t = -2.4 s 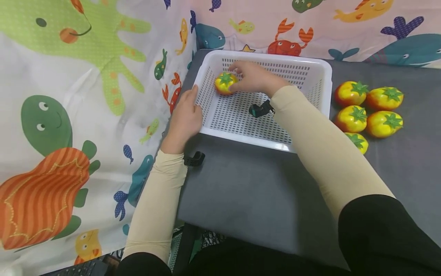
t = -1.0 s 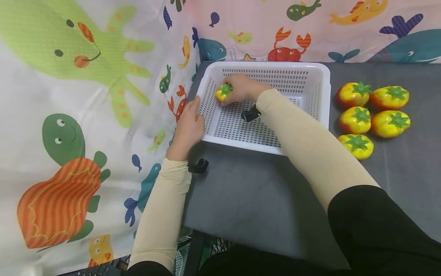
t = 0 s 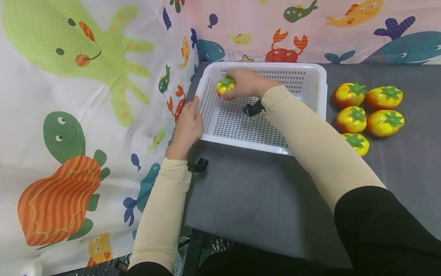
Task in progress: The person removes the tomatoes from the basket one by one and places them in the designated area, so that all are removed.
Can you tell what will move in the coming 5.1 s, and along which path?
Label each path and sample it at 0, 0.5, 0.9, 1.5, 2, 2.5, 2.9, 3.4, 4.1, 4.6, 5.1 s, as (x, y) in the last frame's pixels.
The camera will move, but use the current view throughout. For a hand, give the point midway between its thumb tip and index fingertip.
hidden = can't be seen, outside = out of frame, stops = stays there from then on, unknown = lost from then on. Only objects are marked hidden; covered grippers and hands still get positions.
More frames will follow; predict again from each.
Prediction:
yellow-red toy tomato: (227, 87) (231, 87) (236, 90) (241, 99) (247, 105) (252, 106) (253, 103) (260, 98) (283, 103) (306, 106) (330, 106)
right hand: (225, 89) (229, 90) (234, 94) (239, 101) (245, 106) (249, 107) (250, 104) (257, 98) (278, 103) (300, 102) (325, 101)

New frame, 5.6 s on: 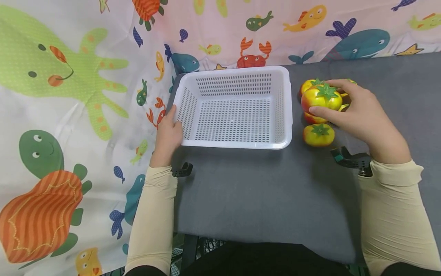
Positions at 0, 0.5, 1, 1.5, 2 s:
yellow-red toy tomato: (322, 100) (337, 103) (346, 115) (353, 127) (353, 132)
right hand: (319, 96) (335, 98) (342, 110) (350, 125) (351, 130)

